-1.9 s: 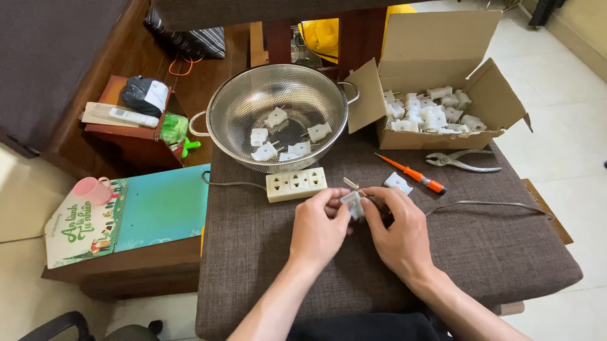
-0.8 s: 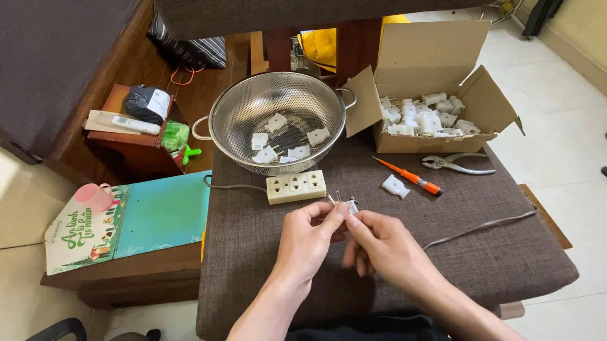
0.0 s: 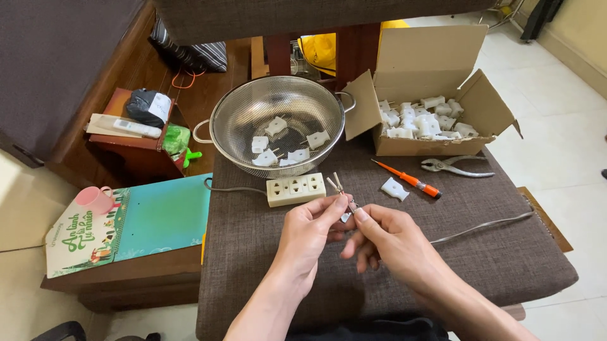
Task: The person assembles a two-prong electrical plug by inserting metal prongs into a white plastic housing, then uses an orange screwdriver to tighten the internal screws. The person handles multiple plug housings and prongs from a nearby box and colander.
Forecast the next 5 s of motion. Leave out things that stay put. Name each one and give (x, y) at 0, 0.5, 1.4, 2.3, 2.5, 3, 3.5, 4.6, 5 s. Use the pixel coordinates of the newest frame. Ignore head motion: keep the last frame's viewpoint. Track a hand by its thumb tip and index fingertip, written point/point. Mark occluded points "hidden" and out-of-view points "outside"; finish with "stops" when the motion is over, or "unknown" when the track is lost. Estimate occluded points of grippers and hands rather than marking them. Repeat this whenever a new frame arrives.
grey electrical cord: (476, 227) (473, 224) (471, 219) (471, 214) stops
pair of metal plug prongs: (336, 184) (333, 187) (334, 198) (344, 207) (347, 206) (346, 206) (345, 208) (346, 215) (345, 199)
left hand: (348, 198)/(354, 199) (349, 197)/(354, 204) (343, 197)/(347, 200) (347, 206)/(350, 214) (347, 207)/(351, 214) (348, 207)/(349, 204) (349, 209)/(350, 209) (351, 223)/(348, 219) (346, 212)/(349, 195)
right hand: (356, 211)/(345, 232) (353, 211)/(345, 228) (347, 213)/(345, 224) (346, 216)/(346, 217) (351, 217)/(353, 207) (350, 219)/(350, 217) (348, 222)/(350, 225) (362, 214)/(358, 217) (355, 202)/(354, 200)

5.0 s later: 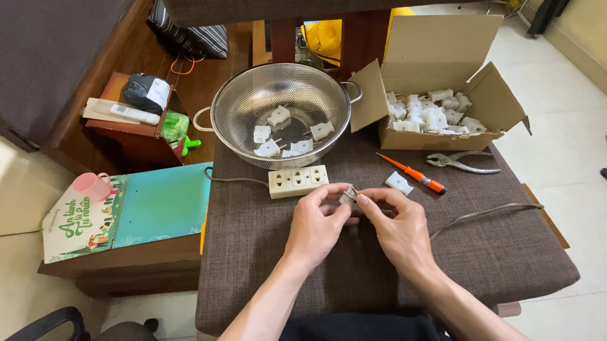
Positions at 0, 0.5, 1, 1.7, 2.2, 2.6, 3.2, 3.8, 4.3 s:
white plug housing base: (349, 199) (350, 200) (352, 202) (354, 206) (354, 207) (352, 207) (354, 211) stops
grey electrical cord: (480, 212) (480, 209) (477, 206) (477, 205) (477, 206) (478, 206) (479, 205) (484, 203) (486, 198)
left hand: (351, 207)/(354, 189) (353, 208)/(356, 186) (352, 199)/(355, 190) (353, 194)/(357, 191) (352, 196)/(358, 195) (350, 194)/(354, 196) (350, 196)/(352, 197) stops
right hand: (360, 197)/(359, 194) (356, 201)/(354, 199) (357, 197)/(354, 194) (357, 202)/(356, 203) (356, 201)/(355, 205) (356, 203)/(352, 198) (356, 203)/(355, 197) (355, 210)/(350, 200) (360, 203)/(353, 198)

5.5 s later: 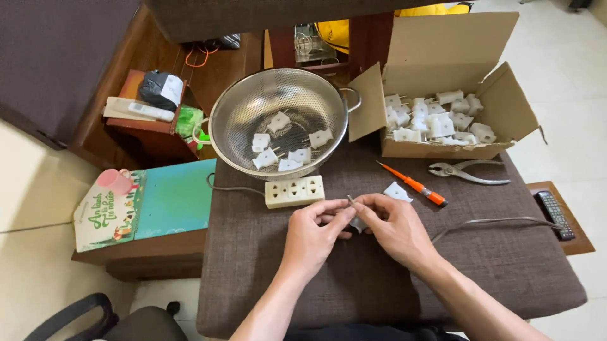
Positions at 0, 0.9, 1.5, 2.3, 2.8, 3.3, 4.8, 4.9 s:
white plug housing base: (358, 222) (352, 224) (349, 220) (350, 221) (347, 223) stops
grey electrical cord: (488, 221) (475, 227) (474, 224) (472, 222) stops
left hand: (354, 212)/(348, 202) (349, 215)/(346, 203) (345, 210)/(347, 202) (346, 208)/(349, 204) (340, 210)/(345, 197) stops

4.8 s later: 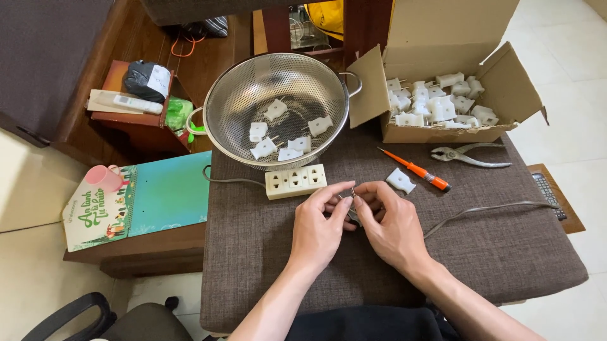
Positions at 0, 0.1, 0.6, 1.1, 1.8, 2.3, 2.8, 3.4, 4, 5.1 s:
white plug housing cover: (400, 181) (400, 181) (400, 181) (400, 181) (400, 181) (400, 181) (400, 181) (400, 181) (399, 182) (357, 213)
grey electrical cord: (482, 207) (482, 208) (486, 209) (489, 210) (494, 211) (494, 211) (493, 211) (490, 210) (482, 210) (482, 210)
pair of metal plug prongs: (348, 194) (348, 194) (350, 195) (349, 195) (346, 197) (345, 197) (345, 198) (350, 202) (341, 207) (341, 199)
left hand: (348, 200)/(354, 183) (348, 199)/(354, 183) (351, 201)/(355, 183) (348, 200)/(353, 181) (352, 199)/(356, 183) (354, 199)/(355, 185) (355, 201)/(354, 186) (353, 206)/(355, 195) (350, 209)/(352, 211) (349, 198)/(357, 214)
right hand: (358, 202)/(357, 194) (359, 201)/(357, 195) (359, 205)/(359, 192) (358, 203)/(353, 199) (359, 204)/(350, 199) (358, 210)/(351, 195) (362, 211)/(350, 195) (362, 222)/(358, 202) (395, 191)/(398, 174) (356, 223)/(360, 203)

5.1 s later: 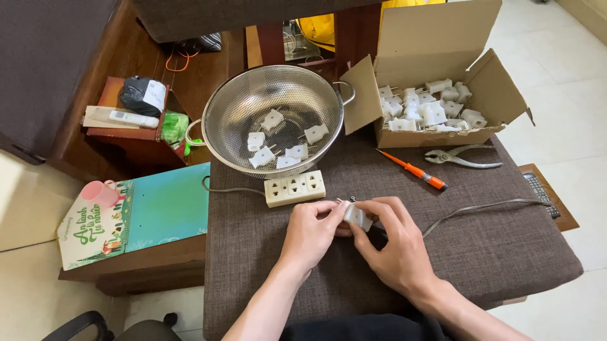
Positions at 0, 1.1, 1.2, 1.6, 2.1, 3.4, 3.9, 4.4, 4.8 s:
white plug housing base: (357, 220) (356, 218) (356, 218) (356, 216) (349, 208) (356, 212) stops
white plug housing cover: (358, 216) (357, 215) (357, 215) (357, 213) (350, 205) (358, 210) stops
left hand: (349, 202)/(357, 217) (346, 200)/(357, 221) (346, 199)/(358, 218) (347, 199)/(356, 209) (349, 209)/(349, 195) (355, 212)/(351, 201) (351, 218)/(354, 197) stops
right hand: (356, 226)/(359, 206) (355, 225)/(356, 204) (356, 226)/(355, 204) (354, 223)/(353, 206) (362, 213)/(361, 202) (353, 223)/(356, 198) (356, 220)/(359, 199) stops

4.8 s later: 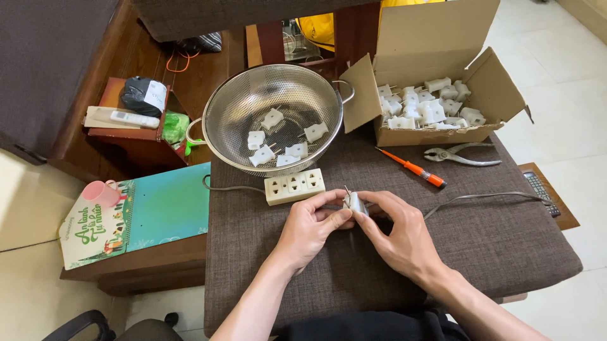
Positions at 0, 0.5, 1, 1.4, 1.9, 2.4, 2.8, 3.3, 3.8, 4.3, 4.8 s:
white plug housing base: (354, 205) (356, 208) (359, 220) (357, 212) (355, 203) (364, 179) (363, 187) (350, 216) (349, 218) (353, 217) (354, 211)
white plug housing cover: (358, 203) (358, 205) (357, 203) (356, 202) (356, 199) (366, 176) (365, 185) (352, 214) (351, 215) (355, 214) (355, 208)
grey electrical cord: (472, 196) (474, 194) (475, 197) (476, 197) (477, 194) (482, 188) (481, 191) (474, 196) stops
pair of metal plug prongs: (346, 193) (342, 196) (341, 196) (341, 196) (340, 196) (345, 179) (344, 187) hidden hidden hidden hidden
left hand: (351, 213)/(351, 193) (355, 207)/(349, 196) (354, 212)/(348, 188) (362, 220)/(354, 196) (353, 205)/(353, 187) (369, 183)/(361, 165) (371, 195)/(362, 170) (344, 204)/(350, 196) (344, 206)/(346, 204) (343, 206)/(345, 211) (345, 204)/(353, 200)
right hand: (356, 215)/(355, 197) (354, 217)/(355, 199) (353, 202)/(355, 195) (352, 201)/(348, 200) (359, 211)/(356, 196) (373, 189)/(369, 174) (370, 195)/(361, 183) (357, 218)/(351, 210) (352, 216)/(350, 213) (346, 212)/(350, 220) (348, 211)/(351, 212)

